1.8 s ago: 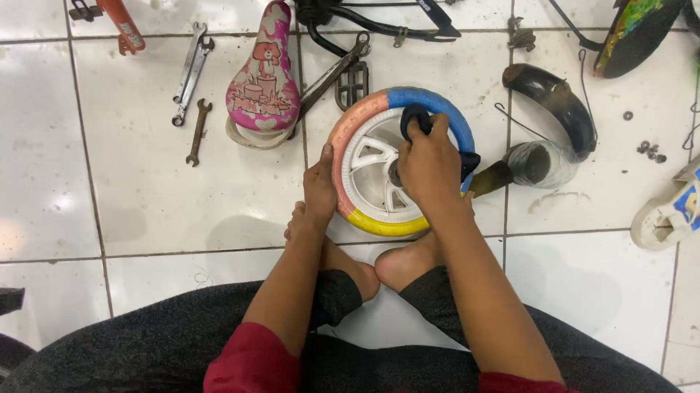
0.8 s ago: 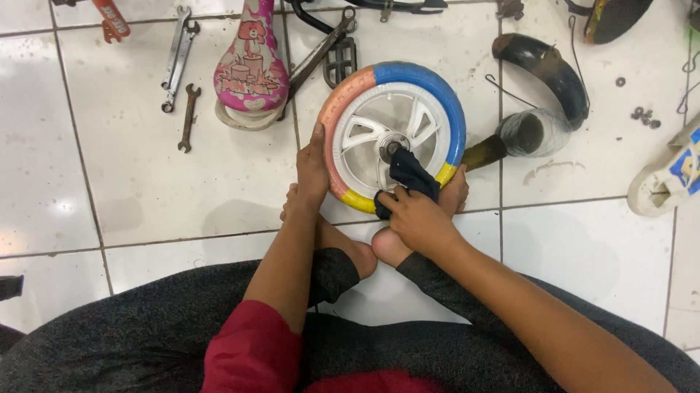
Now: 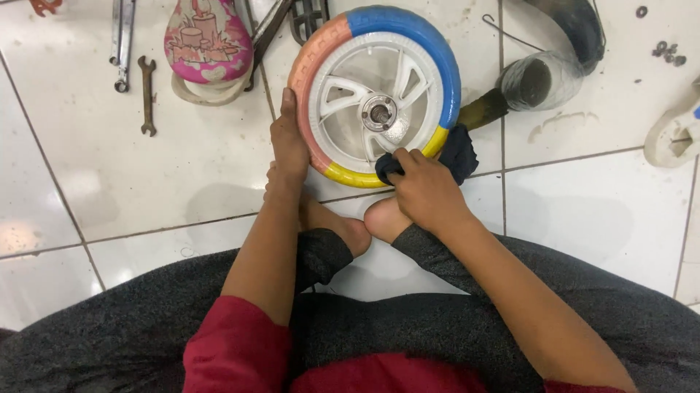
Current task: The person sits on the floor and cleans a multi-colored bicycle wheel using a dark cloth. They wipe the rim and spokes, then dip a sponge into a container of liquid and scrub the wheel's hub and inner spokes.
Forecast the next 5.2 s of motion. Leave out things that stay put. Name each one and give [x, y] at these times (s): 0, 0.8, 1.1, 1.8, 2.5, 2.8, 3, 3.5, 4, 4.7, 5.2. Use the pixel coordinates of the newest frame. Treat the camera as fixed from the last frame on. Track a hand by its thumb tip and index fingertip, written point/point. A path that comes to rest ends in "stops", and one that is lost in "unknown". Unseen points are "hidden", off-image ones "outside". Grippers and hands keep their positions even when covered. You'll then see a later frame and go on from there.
multi-colored bicycle wheel: [374, 98] [372, 92] [376, 92] [369, 95] [368, 100] [359, 103] [363, 100] [361, 100] [363, 95] [367, 95] [368, 102]
dark cloth: [443, 157] [326, 125] [353, 53] [373, 168] [383, 168] [407, 158] [441, 101] [446, 154] [373, 167] [318, 131] [314, 122]
left hand: [285, 94]/[290, 95] [277, 95]/[316, 110] [281, 89]/[315, 106] [272, 88]/[313, 107] [278, 92]/[284, 97] [272, 91]/[278, 99] [274, 86]/[280, 101] [271, 79]/[281, 93] [269, 91]/[281, 91] [278, 91]/[304, 102] [278, 100]/[302, 134]
right hand: [398, 176]/[397, 181] [323, 130]/[315, 112] [346, 63]/[341, 50] [369, 195]/[370, 193] [366, 183]/[372, 197] [409, 168]/[416, 163] [442, 130]/[436, 117] [409, 165]/[416, 160] [355, 181]/[351, 181] [319, 139]/[308, 133] [317, 119]/[318, 109]

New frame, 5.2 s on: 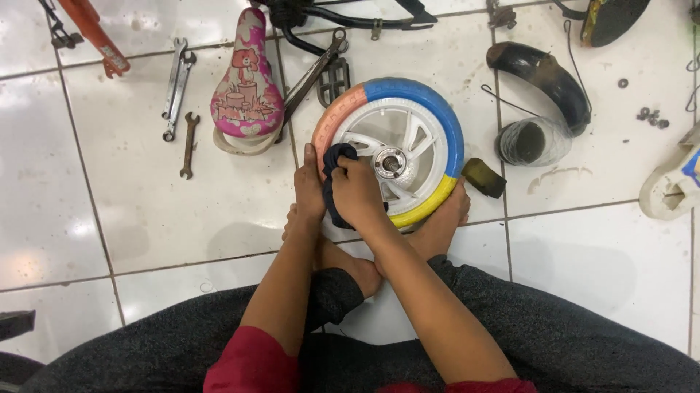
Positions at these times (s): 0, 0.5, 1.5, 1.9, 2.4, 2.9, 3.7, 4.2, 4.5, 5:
dark cloth: [338, 170] [366, 145] [437, 118] [423, 116] [448, 136] [444, 173] [420, 227] [383, 217] [353, 174] [389, 187]
left hand: [307, 149]/[325, 179] [307, 151]/[311, 151] [314, 156]/[311, 144] [307, 150]/[316, 146] [307, 147]/[313, 147] [303, 146]/[324, 150] [304, 146]/[322, 151] [306, 149]/[320, 149] [304, 148]/[324, 150] [306, 148]/[327, 152]
right hand: [341, 169]/[341, 158] [376, 119]/[374, 107] [437, 144]/[430, 132] [423, 142]/[418, 130] [446, 157]/[441, 148] [437, 190]/[436, 182] [378, 225]/[384, 228] [353, 219]/[341, 209] [347, 193]/[345, 172] [343, 180]/[349, 169]

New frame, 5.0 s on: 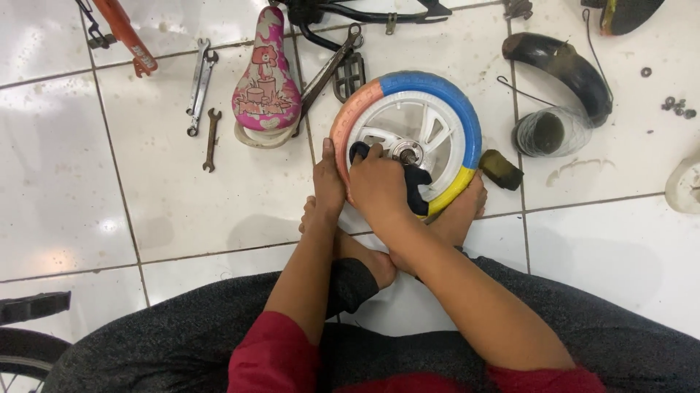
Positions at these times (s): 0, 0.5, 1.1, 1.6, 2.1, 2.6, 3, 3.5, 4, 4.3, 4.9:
dark cloth: [407, 180] [408, 161] [381, 164] [387, 144] [410, 154] [390, 141] [382, 146] [400, 127] [420, 144] [398, 155] [366, 173]
left hand: [326, 142]/[345, 147] [330, 140]/[351, 146] [327, 144]/[346, 150] [327, 140]/[349, 147] [328, 139]/[345, 143] [326, 140]/[329, 142] [326, 139]/[345, 147] [330, 140]/[355, 153] [329, 138]/[351, 151] [325, 142]/[336, 145] [325, 143]/[329, 139]
right hand: [362, 174]/[367, 163] [366, 166]/[371, 171] [356, 173]/[362, 178] [380, 156]/[387, 161] [380, 149]/[376, 158] [365, 154]/[375, 154] [357, 156]/[363, 151] [392, 134]/[395, 151] [394, 153]/[397, 153] [371, 159]/[376, 167] [355, 183]/[357, 189]

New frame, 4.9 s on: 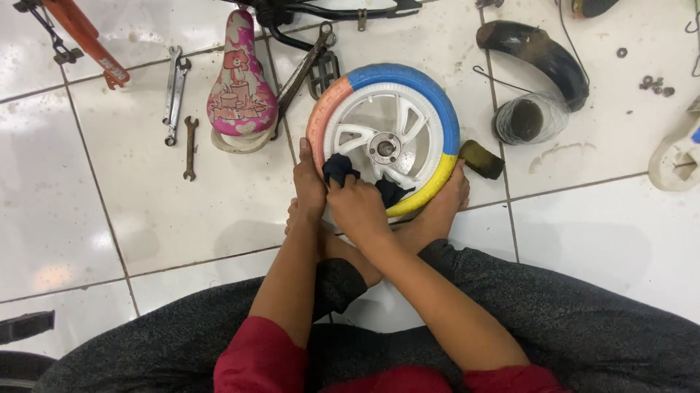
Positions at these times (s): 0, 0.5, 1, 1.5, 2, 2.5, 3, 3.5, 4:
dark cloth: [350, 175] [348, 161] [346, 161] [371, 192] [397, 185] [383, 183] [385, 186] [430, 175] [409, 179]
right hand: [340, 185]/[343, 192] [343, 181]/[342, 161] [341, 182]/[345, 166] [369, 216]/[372, 202] [399, 204]/[395, 187] [375, 200]/[378, 182] [381, 199]/[385, 186] [423, 188]/[427, 183] [401, 197]/[401, 183]

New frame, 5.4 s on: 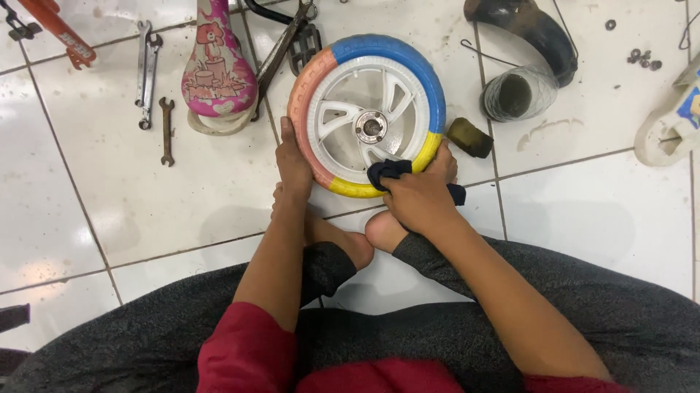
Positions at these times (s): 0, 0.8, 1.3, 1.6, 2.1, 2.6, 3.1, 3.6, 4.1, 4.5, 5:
dark cloth: [392, 174] [407, 164] [375, 182] [395, 175] [396, 172] [381, 180] [381, 184] [373, 187] [385, 181] [407, 161] [400, 167]
left hand: [284, 118]/[294, 123] [290, 121]/[314, 128] [328, 123]/[286, 116] [327, 122]/[279, 112] [319, 119]/[294, 116] stops
right hand: [385, 192]/[380, 182] [405, 176]/[406, 166] [374, 203]/[369, 192] [393, 196]/[393, 185] [395, 190]/[397, 173] [380, 196]/[380, 177] [382, 195]/[384, 188] [365, 203]/[369, 207] [382, 200]/[386, 194] [399, 173]/[410, 157] [397, 168]/[409, 152]

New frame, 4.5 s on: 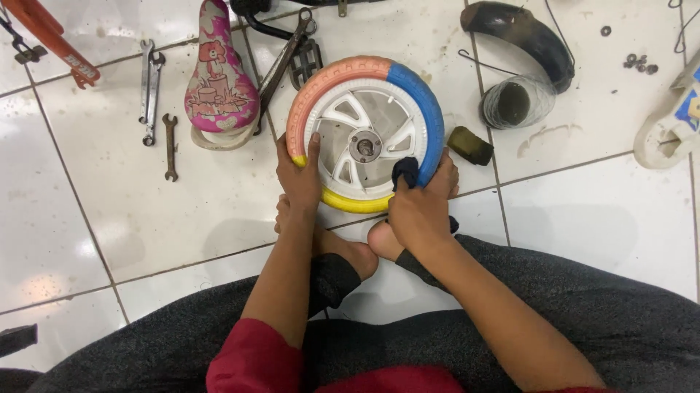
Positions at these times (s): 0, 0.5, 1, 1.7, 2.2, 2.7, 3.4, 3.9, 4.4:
dark cloth: [406, 174] [400, 180] [412, 153] [409, 167] [423, 151] [381, 175] [394, 162] stops
right hand: [398, 186]/[409, 170] [397, 181]/[407, 165] [407, 168]/[409, 155] [408, 172]/[409, 166] [423, 156]/[428, 146] [382, 163]/[395, 153] [407, 178]/[406, 180] [395, 189]/[397, 184] [394, 180]/[393, 177]

